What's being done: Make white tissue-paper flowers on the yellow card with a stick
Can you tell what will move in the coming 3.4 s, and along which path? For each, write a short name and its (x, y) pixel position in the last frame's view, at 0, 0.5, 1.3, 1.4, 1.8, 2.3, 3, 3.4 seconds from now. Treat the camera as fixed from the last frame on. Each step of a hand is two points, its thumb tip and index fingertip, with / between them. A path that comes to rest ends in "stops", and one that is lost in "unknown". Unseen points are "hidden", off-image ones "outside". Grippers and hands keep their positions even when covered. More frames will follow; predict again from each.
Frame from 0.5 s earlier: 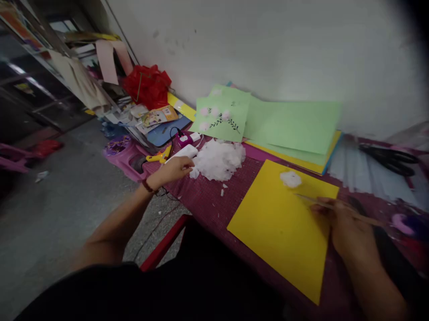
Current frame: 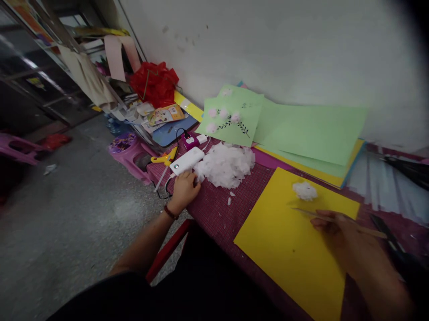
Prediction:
thin wooden stick: hidden (341, 224) (340, 216) (343, 216) (348, 221) (317, 220) (322, 227) (319, 224)
small white tissue-paper square: (198, 177) (205, 179) (288, 189) (290, 193) (301, 192) (299, 188) (298, 187) hidden
left hand: (199, 182)/(198, 180) (217, 168)/(214, 169) (289, 188)/(287, 189) (290, 191)/(290, 192) (294, 190)/(296, 188) (300, 183)/(296, 184) (292, 187)/(298, 183) (288, 183)/(297, 179)

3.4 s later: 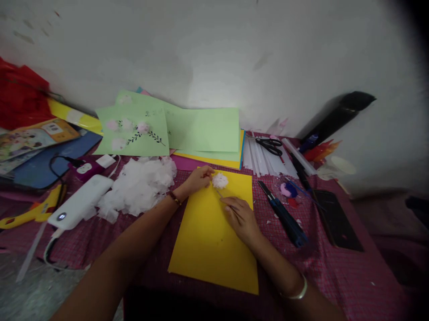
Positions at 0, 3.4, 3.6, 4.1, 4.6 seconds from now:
thin wooden stick: (231, 209) (251, 223) (254, 225) (253, 230) (261, 245)
yellow hot glue gun: (36, 211) hidden hidden hidden (181, 210)
right hand: (227, 207)/(221, 202) (249, 219)/(242, 222) (249, 221)/(242, 226) (248, 227)/(241, 227) (255, 245)/(246, 250)

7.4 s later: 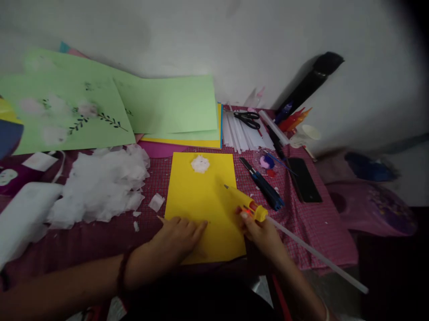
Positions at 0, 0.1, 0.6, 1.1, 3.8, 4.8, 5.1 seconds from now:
thin wooden stick: (176, 231) (181, 227) (179, 231) hidden (206, 256) (182, 245) (182, 245)
left hand: (188, 234)/(204, 223) (192, 233)/(205, 224) (201, 238)/(209, 226) (202, 237)/(209, 226) (215, 253)/(217, 245) (197, 250)/(207, 235) (197, 249)/(206, 235)

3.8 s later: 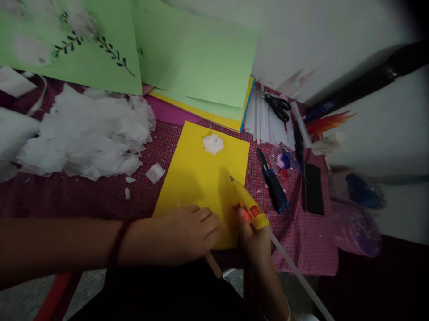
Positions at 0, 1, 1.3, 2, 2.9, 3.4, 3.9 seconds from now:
thin wooden stick: (200, 243) (174, 223) stops
left hand: (210, 241)/(214, 233) (189, 232)/(202, 219) (189, 231)/(201, 219) (189, 232)/(202, 218) (187, 231)/(195, 223) (187, 230)/(196, 222) (186, 229)/(197, 220)

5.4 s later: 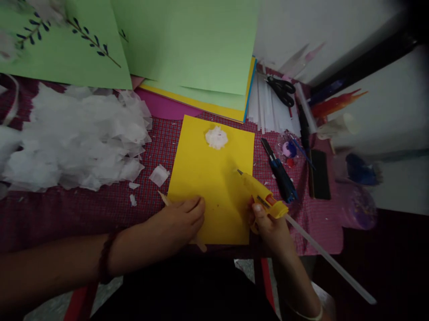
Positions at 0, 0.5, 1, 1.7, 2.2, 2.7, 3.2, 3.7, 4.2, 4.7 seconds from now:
right hand: (252, 203)/(253, 201) (253, 206)/(253, 201) (254, 209)/(251, 205) (254, 206)/(253, 203) (258, 204)/(252, 204) (255, 207)/(250, 203) (257, 209)/(252, 208) (257, 207)/(253, 209) (254, 207)/(253, 212) (252, 208)/(251, 207)

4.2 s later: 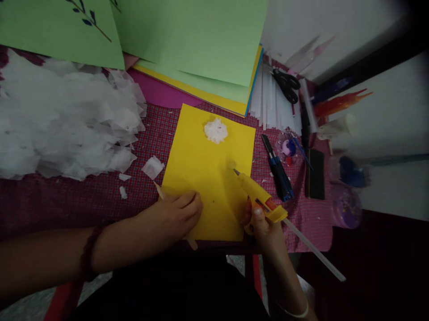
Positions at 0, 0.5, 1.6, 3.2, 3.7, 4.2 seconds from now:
thin wooden stick: (175, 216) (175, 215) (175, 215) (272, 259) (271, 262) (163, 215)
left hand: (189, 223)/(200, 210) (189, 224)/(200, 211) (187, 223)/(198, 211) (305, 279)/(288, 268) (303, 285)/(298, 269) (183, 216)/(194, 211)
right hand: (251, 205)/(249, 209) (249, 205)/(247, 204) (250, 205)/(244, 204) (231, 216)/(220, 224) (248, 215)/(238, 230) (245, 206)/(242, 200)

